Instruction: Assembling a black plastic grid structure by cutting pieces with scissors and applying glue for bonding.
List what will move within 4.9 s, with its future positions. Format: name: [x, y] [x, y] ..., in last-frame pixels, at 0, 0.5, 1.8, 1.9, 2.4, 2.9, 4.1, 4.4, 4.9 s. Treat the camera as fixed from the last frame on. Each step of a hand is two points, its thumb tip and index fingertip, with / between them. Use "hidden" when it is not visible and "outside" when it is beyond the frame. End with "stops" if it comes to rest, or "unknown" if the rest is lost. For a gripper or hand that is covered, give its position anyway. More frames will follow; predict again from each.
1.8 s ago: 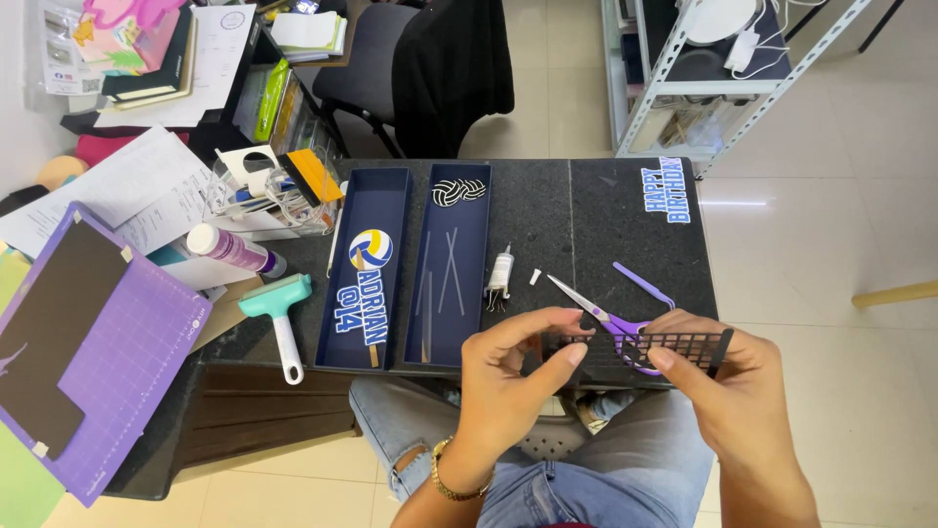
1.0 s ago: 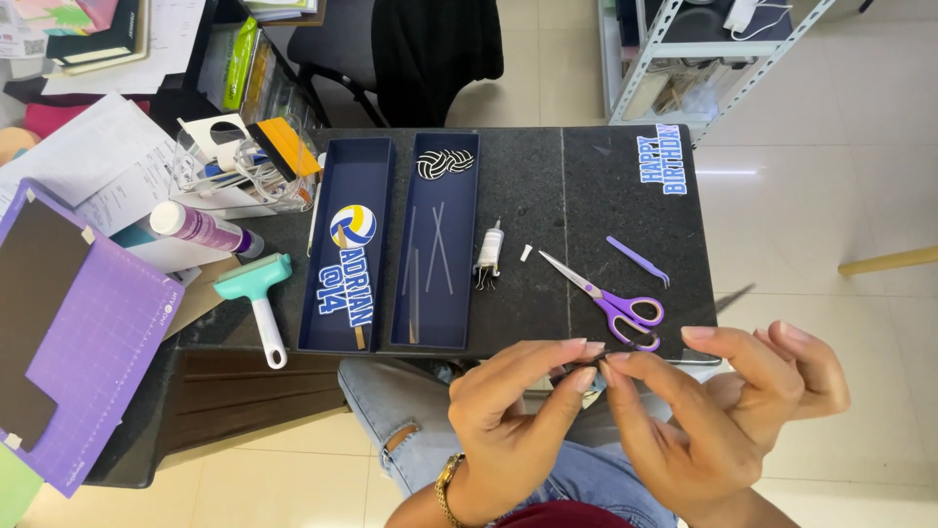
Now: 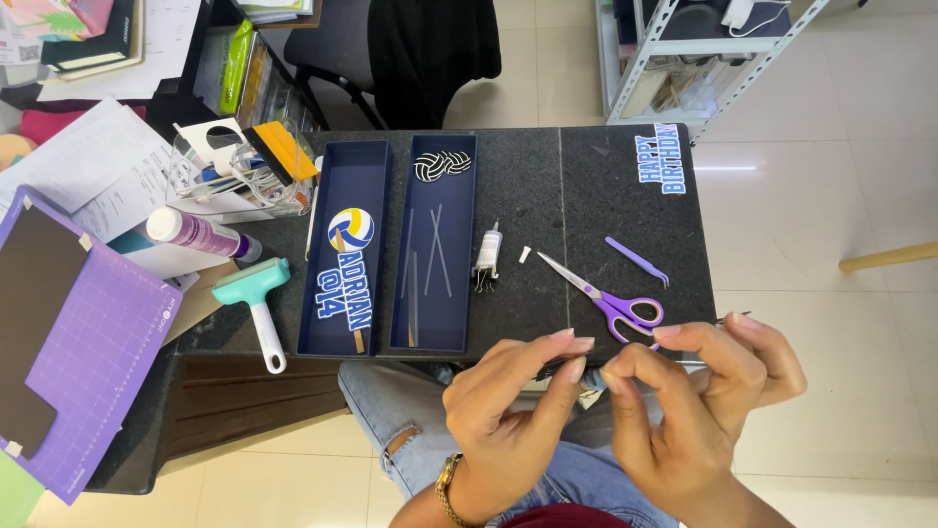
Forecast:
black grid net cutout: [645, 352] [597, 289] [638, 337] [640, 337] [646, 337] [594, 194] [433, 156] [438, 158] [440, 164]
left hand: [576, 359]/[570, 339] [521, 313]/[515, 290] [568, 329]/[560, 282] [561, 323]/[560, 282] [489, 295]/[500, 281] [408, 333]/[397, 331] [331, 345]/[350, 345] [323, 348]/[350, 349] [372, 348]/[369, 350]
right hand: [631, 367]/[616, 368] [819, 391]/[841, 405] [695, 328]/[692, 329] [698, 327]/[696, 329] [709, 330]/[707, 323] [592, 188]/[594, 190] [462, 149]/[469, 153] [474, 148]/[479, 153] [533, 176]/[536, 177]

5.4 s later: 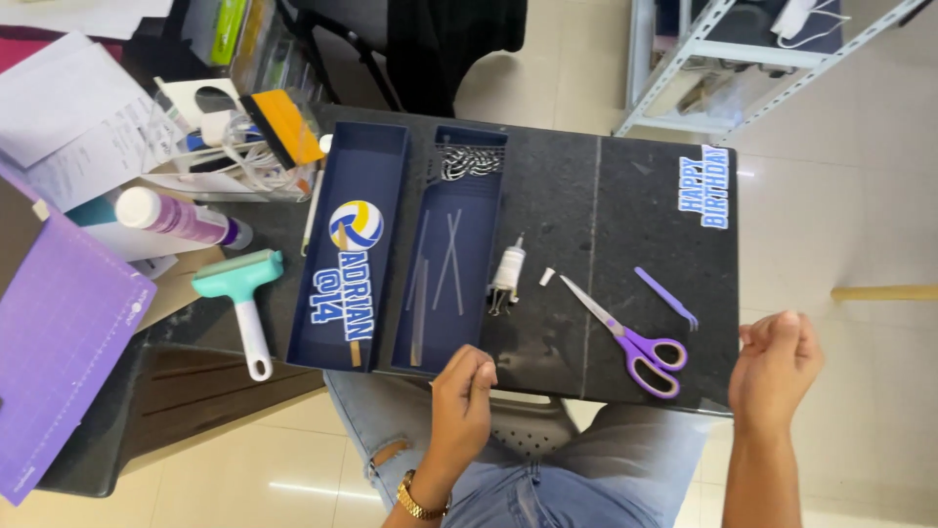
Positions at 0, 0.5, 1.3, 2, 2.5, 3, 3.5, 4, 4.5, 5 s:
purple-handled scissors: [627, 339] [627, 339] [627, 339] [627, 339] [627, 339] [627, 339] [627, 339] [631, 339] [680, 344] [685, 482]
clear plastic stick: [454, 264] [454, 264] [454, 264] [513, 261] [680, 390] [665, 412] [608, 389] [567, 397] [560, 404] [577, 454]
black player silhouette cutout: hidden hidden [413, 397] [437, 388] [524, 373] [552, 369] hidden hidden hidden hidden
left hand: [488, 361]/[487, 389] [585, 411]/[575, 349] [391, 394]/[397, 384] [431, 382]/[439, 372] [510, 382]/[508, 362] [558, 362]/[574, 351] [610, 390]/[595, 370] [572, 392]/[567, 348] [567, 450]/[588, 393] [579, 521]/[617, 420]
right hand: [785, 311]/[774, 346] [664, 361]/[672, 363] [458, 251]/[442, 255] [508, 246]/[516, 258] [671, 374]/[667, 373] [651, 381]/[643, 383] [611, 400]/[604, 405] [655, 379]/[667, 359] [683, 416]/[678, 384] outside/[691, 503]

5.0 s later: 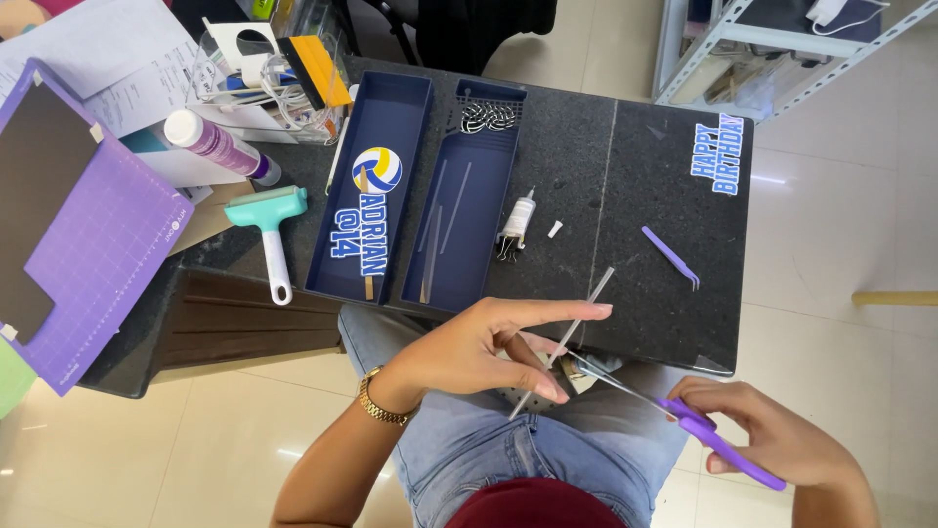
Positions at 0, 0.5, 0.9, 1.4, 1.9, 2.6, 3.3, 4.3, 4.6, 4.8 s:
purple-handled scissors: [668, 408] [661, 401] [663, 399] [661, 405] [648, 406] [673, 394] [627, 219] stops
clear plastic stick: [563, 343] [572, 358] [571, 358] [587, 372] [594, 380] [551, 330] [502, 290] [582, 310] [469, 267] [487, 276]
left hand: [559, 392]/[602, 312] [563, 411]/[614, 332] [567, 380]/[603, 338] [584, 395]/[621, 354] [588, 400]/[628, 358] [556, 350]/[581, 304] [520, 305]/[497, 261] [584, 295]/[598, 299] [462, 267]/[482, 269] [457, 275]/[476, 273]
right hand: [697, 460]/[673, 433] [678, 455]/[687, 442] [681, 451]/[706, 438] [680, 462]/[704, 438] [677, 464]/[686, 436] [703, 442]/[676, 421] [548, 310]/[551, 296] [577, 325]/[573, 325] [554, 236]/[529, 219] [529, 218]/[514, 220]

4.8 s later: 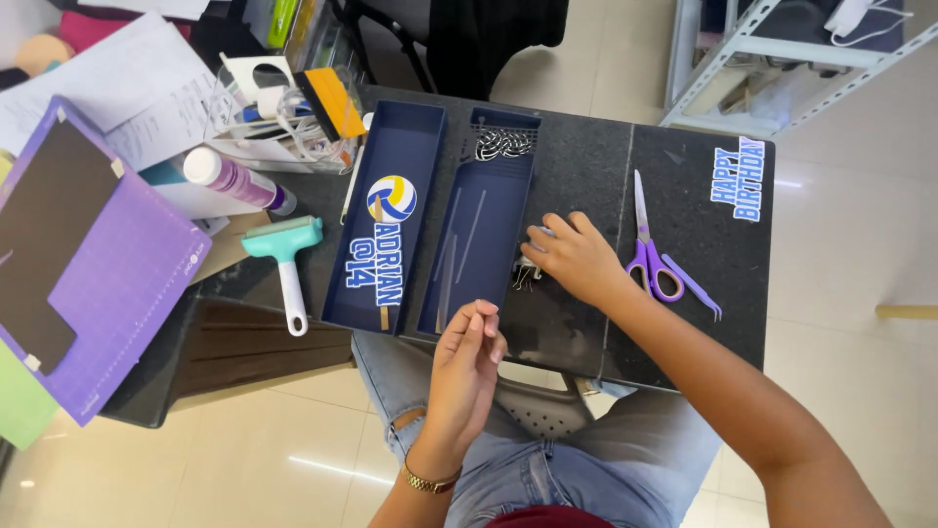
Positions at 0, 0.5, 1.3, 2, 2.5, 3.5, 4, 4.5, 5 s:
glue tube with binder clip: [531, 261] [774, 331] [834, 523] outside outside outside outside [858, 469] [547, 247]
clear plastic stick: [507, 315] [574, 355] [657, 462] [663, 467] [669, 467] [676, 471] [674, 468] [641, 443] [596, 394]
left hand: [477, 315]/[496, 314] [563, 360]/[593, 362] [661, 490]/[669, 474] [664, 495]/[666, 481] [668, 497]/[671, 485] [675, 508]/[678, 494] [672, 504]/[675, 489] [639, 476]/[644, 461] [471, 398]/[476, 393]
right hand: [546, 248]/[531, 250] [761, 341]/[764, 302] outside/[850, 499] outside/[849, 517] outside/[856, 520] outside/[877, 520] outside/[878, 513] [807, 421]/[870, 436] [556, 243]/[541, 243]

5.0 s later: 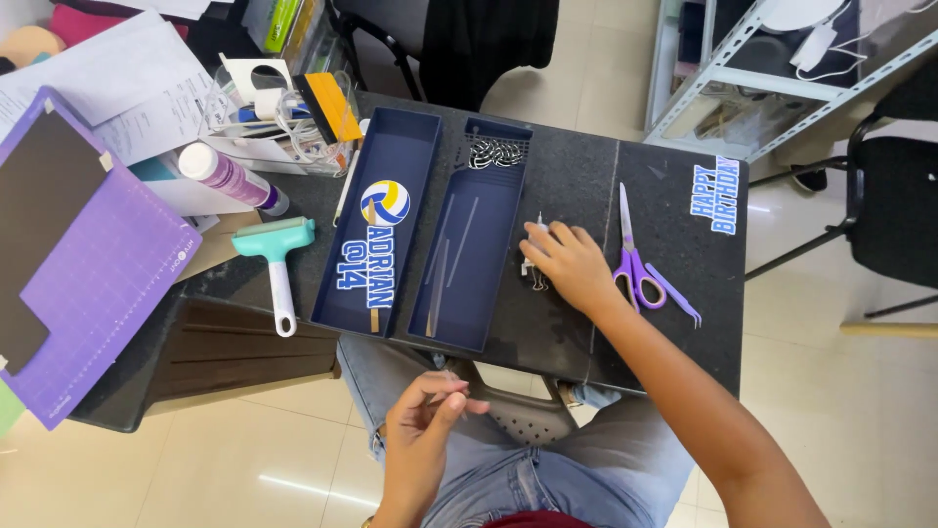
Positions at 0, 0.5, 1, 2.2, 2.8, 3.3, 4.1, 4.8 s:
clear plastic stick: [585, 387] [555, 357] [632, 376] [605, 447] [635, 401] [628, 395] [618, 389] [619, 387]
black player silhouette cutout: hidden hidden hidden [604, 393] [609, 359] [609, 364] stops
left hand: [462, 392]/[467, 388] [563, 366]/[566, 358] [591, 386]/[579, 326] [611, 450]/[614, 408] [594, 370]/[579, 375] [602, 381]/[577, 388] [600, 385]/[594, 342] [599, 385]/[595, 339]
right hand: [544, 246]/[530, 245] [570, 359]/[551, 356] [633, 389]/[618, 382] [631, 463]/[612, 473] [630, 427]/[616, 416] [619, 422]/[617, 413] [611, 414]/[609, 419] [612, 412]/[612, 416]

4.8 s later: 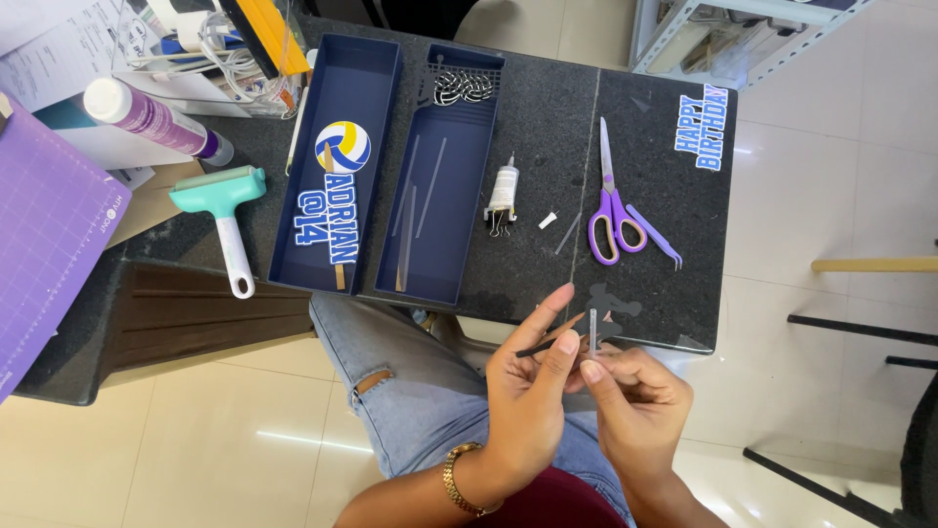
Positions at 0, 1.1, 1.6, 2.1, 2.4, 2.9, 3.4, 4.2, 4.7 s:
left hand: [572, 338]/[569, 290] [574, 342]/[568, 293] [574, 342]/[571, 297] [576, 344]/[577, 300] [576, 344]/[578, 301] [577, 347]/[578, 302] [577, 349]/[579, 303] [551, 353]/[567, 296] [597, 347]/[590, 330]

